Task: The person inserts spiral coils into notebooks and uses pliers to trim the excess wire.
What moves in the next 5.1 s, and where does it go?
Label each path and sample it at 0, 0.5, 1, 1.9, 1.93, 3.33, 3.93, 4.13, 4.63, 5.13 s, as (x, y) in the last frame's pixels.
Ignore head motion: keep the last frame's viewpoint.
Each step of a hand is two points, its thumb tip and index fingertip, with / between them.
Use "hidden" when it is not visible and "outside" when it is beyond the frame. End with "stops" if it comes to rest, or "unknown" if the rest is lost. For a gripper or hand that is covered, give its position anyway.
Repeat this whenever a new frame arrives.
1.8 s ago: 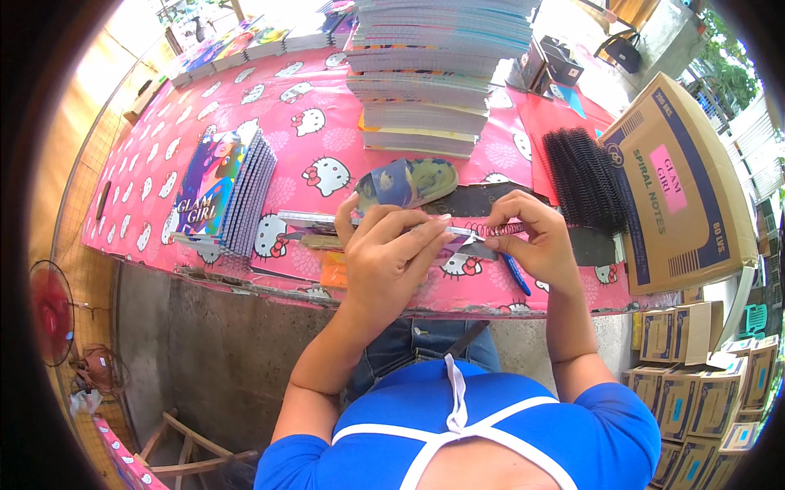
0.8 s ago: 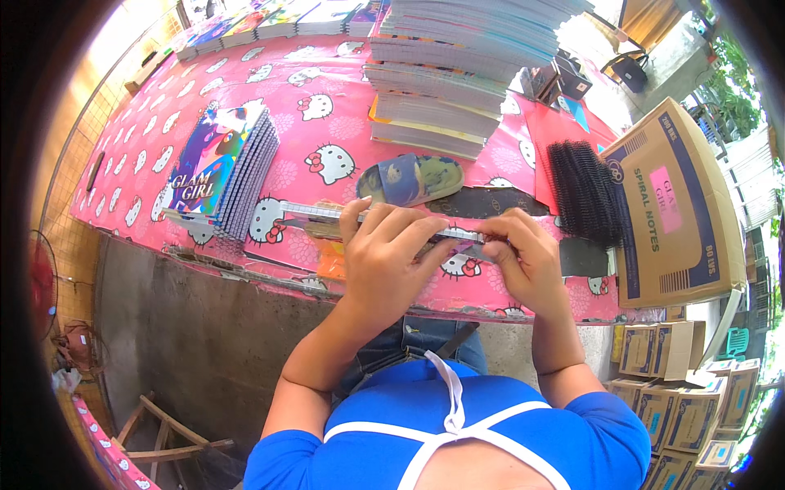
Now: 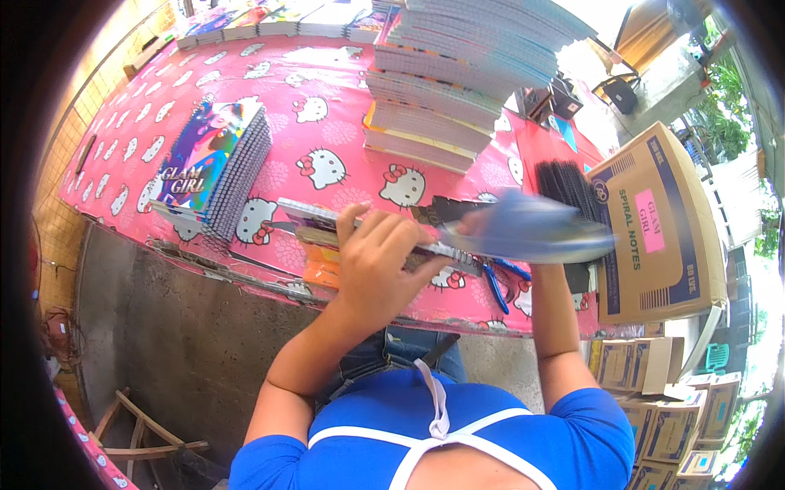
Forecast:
blue and green slide sandal: (530, 230) (438, 196) (398, 184) (382, 190) stops
Glam Girl notebook: (380, 235) (378, 231) (379, 230) (382, 233) (381, 232) (197, 139) (196, 159) stops
black spiral coil: (488, 266) (488, 266) (488, 266) (380, 226) (380, 225) (222, 86) hidden hidden hidden hidden
left hand: (444, 260)/(426, 242) (380, 240)/(357, 217) (362, 230)/(329, 196) (301, 208)/(309, 198) (305, 208)/(311, 198) (126, 205)/(147, 179) (129, 233)/(134, 223) (180, 221)/(175, 207) (233, 196)/(217, 175) (233, 198)/(215, 177)
right hand: (502, 240)/(490, 225) (439, 219)/(441, 191) (413, 209)/(410, 181) (431, 198)/(435, 158) (439, 200)/(444, 158) (262, 74)/(271, 61) outside outside outside outside

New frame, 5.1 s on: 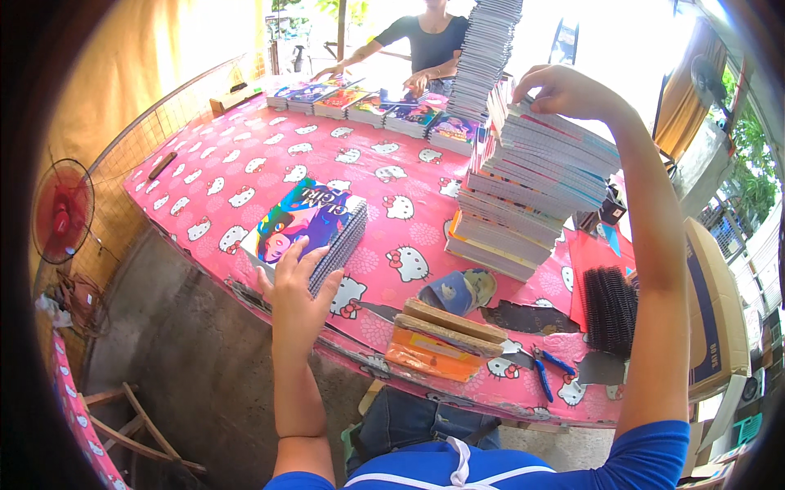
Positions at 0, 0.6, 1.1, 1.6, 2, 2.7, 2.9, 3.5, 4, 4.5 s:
Glam Girl notebook: hidden hidden hidden hidden hidden (546, 107) (547, 103) (547, 102) (488, 229) (516, 318)
left hand: (340, 274)/(323, 251) (369, 296)/(356, 273) (353, 300)/(343, 278) (389, 320)/(386, 299) (465, 329)/(462, 314) (464, 327)/(460, 314) (463, 327)/(460, 313) (460, 326)/(458, 310) (411, 247)/(429, 230) (466, 306)/(468, 276)
right hand: (537, 107)/(517, 100) (534, 101)/(519, 96) (531, 104)/(525, 98) (532, 103)/(526, 98) (538, 96)/(530, 98) (533, 87)/(536, 82) (537, 83)/(544, 84) (531, 88)/(536, 84) (468, 332)/(446, 310) (524, 341)/(528, 332)

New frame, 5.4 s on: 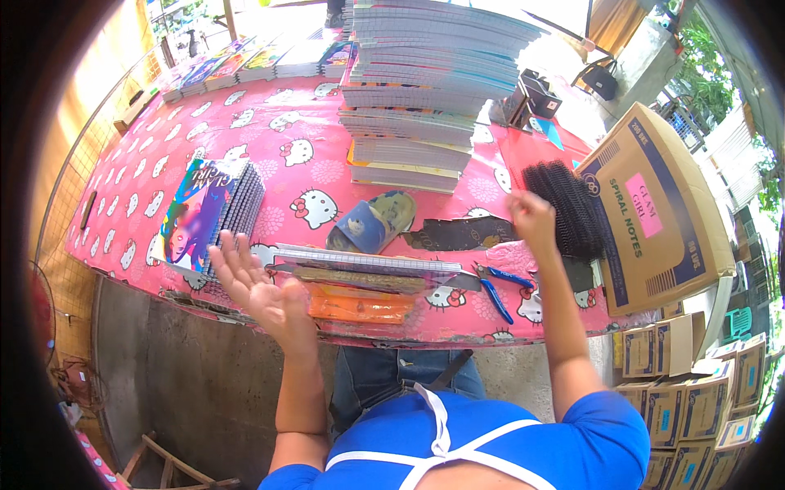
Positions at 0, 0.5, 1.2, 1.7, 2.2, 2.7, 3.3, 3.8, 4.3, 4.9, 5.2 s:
blue and green slide sandal: (373, 223) (373, 223) (373, 223) (373, 223) (368, 221) (462, 226) (453, 218) (397, 216) (342, 228) (337, 216) (356, 227)
Glam Girl notebook: (368, 262) (364, 258) (369, 254) (375, 258) (378, 263) (378, 259) (377, 263) (376, 264) (376, 262) (372, 257) (336, 258)
black spiral coil: hidden (473, 218) (477, 260) (469, 267) (484, 282) (484, 282) (484, 282) (484, 282) (370, 260) (368, 255) (323, 249)
left hand: (294, 277)/(224, 243) (434, 274)/(433, 242) (432, 271)/(425, 255) (429, 277)/(422, 262) (434, 280)/(422, 255) (431, 281)/(413, 261) (383, 272)/(356, 253) (351, 267)/(317, 241) (292, 250)/(286, 230) (289, 246)/(287, 234) (267, 257)/(250, 252)
right hand: (501, 212)/(503, 203) (492, 221)/(486, 204) (461, 271)/(462, 259) (451, 268)/(453, 256) (403, 230)/(393, 209) (473, 237)/(476, 221) (423, 232)/(415, 204) (406, 237)/(389, 203) (387, 237)/(371, 202) (399, 229)/(390, 199) (469, 267)/(479, 232)

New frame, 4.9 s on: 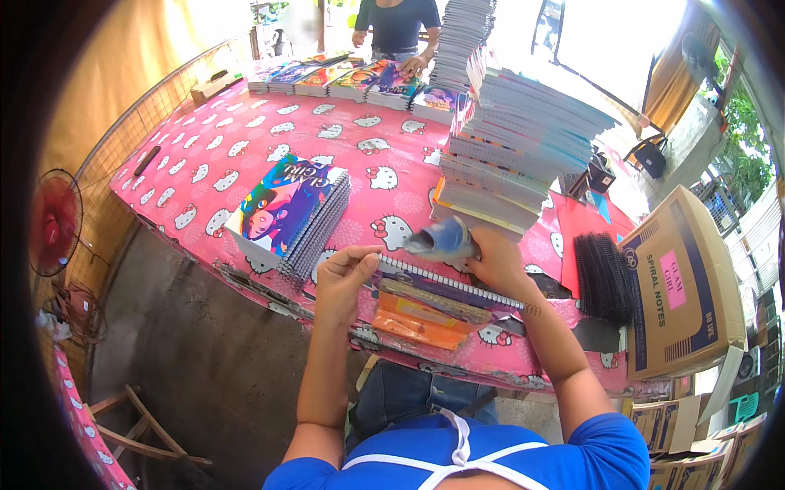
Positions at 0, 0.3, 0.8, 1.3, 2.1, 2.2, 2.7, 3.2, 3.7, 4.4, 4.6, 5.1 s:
blue and green slide sandal: (443, 241) (462, 254) stops
blue-handled pliers: hidden (532, 339) (520, 337) (462, 351) (540, 331) stops
Glam Girl notebook: (446, 285) (442, 275) (403, 264) (404, 272) (282, 198) stops
Glam Girl notebook: hidden hidden hidden hidden hidden hidden hidden (522, 65) (487, 274) (490, 286) (493, 285) (446, 294)
black spiral coil: (454, 281) (446, 262) (457, 273) (460, 280) hidden hidden hidden hidden hidden hidden hidden hidden
left hand: (375, 258)/(374, 247) (381, 259)/(368, 249) (434, 320)/(434, 307) (429, 324)/(437, 316) (227, 206)/(217, 205) (229, 203)/(216, 201) (440, 254)/(436, 228) (429, 241)/(428, 217) (426, 288)/(430, 260) (432, 278)/(423, 246) (437, 286)/(419, 236) (397, 274)/(372, 242)
right hand: (466, 268)/(464, 240) (518, 314)/(532, 285) (514, 356)/(524, 327) (476, 362)/(460, 351) (558, 287)/(572, 263) (576, 235)/(588, 213) (506, 74)/(489, 56) (518, 83)/(504, 55) (526, 291)/(548, 265) (509, 312)/(519, 302) (503, 315)/(512, 302) (491, 337)/(506, 288)

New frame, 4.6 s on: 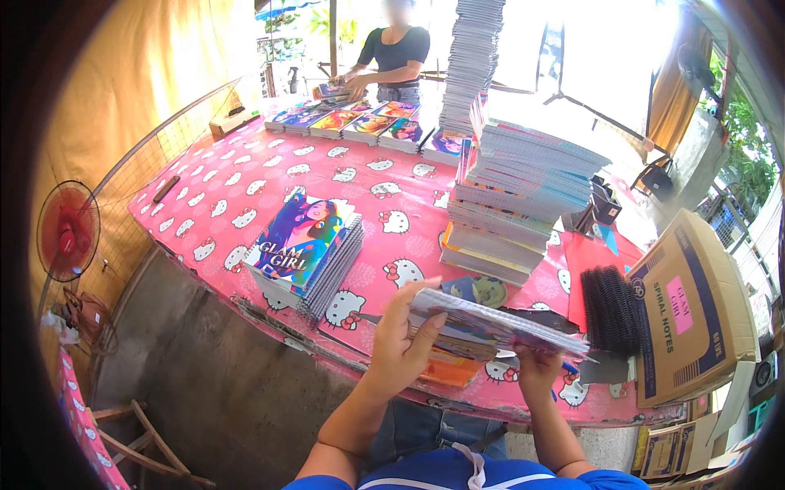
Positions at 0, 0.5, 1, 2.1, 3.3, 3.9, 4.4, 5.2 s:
blue and green slide sandal: (473, 292) (473, 292) (473, 292) (473, 292) (473, 292) (473, 292) (464, 296) (554, 294)
Glam Girl notebook: (497, 325) (453, 333) (454, 330) (451, 329) (455, 327) (456, 329) (457, 331) (458, 335)
black spiral coil: hidden hidden (592, 288) (534, 342) (537, 341) (531, 346) (541, 357) (541, 357)
left hand: (444, 326)/(428, 281) (408, 315)/(385, 284) (421, 305)/(395, 283) (516, 351)/(513, 338) (505, 341)/(507, 327) (502, 348)/(504, 334) (494, 351)/(488, 323) (491, 352)/(476, 337)
right hand: (511, 352)/(519, 340) (499, 373)/(514, 326) (579, 295)/(586, 293) (531, 350)/(532, 344) (527, 353)/(533, 331) (516, 345)/(522, 335) (492, 316)/(494, 301) (537, 320)/(531, 298)

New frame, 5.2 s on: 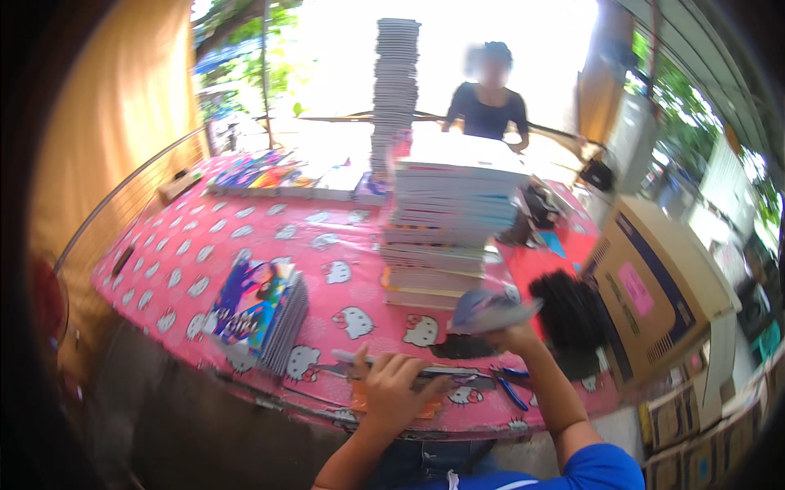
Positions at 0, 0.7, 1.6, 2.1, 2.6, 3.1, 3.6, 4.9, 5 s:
blue and green slide sandal: (493, 312) (440, 335) (400, 323) (434, 334) stops
blue-handled pliers: (507, 382) (507, 382) hidden hidden (475, 396) (439, 417) hidden (472, 399) (472, 399)
Glam Girl notebook: (411, 370) (404, 372) (409, 366) (409, 370) (375, 354) (377, 355) (362, 358) (234, 310) (234, 310)
black spiral coil: (497, 374) (497, 374) (430, 354) (430, 358) (430, 359) (433, 355) (437, 350) hidden hidden
left hand: (442, 381)/(424, 369) (412, 374)/(391, 356) (363, 360)/(340, 337) (364, 359)/(351, 350) (415, 398)/(415, 388) (413, 394)/(415, 389) (415, 397)/(414, 382) (247, 334)/(245, 313) (276, 323)/(274, 303)
right hand: (485, 340)/(474, 320) (451, 343)/(447, 326) (407, 338)/(397, 318) (461, 358)/(463, 326) (484, 409)/(483, 382) (460, 418)/(441, 415) (439, 388)/(436, 358) (419, 177)/(406, 155) (419, 174)/(405, 157)

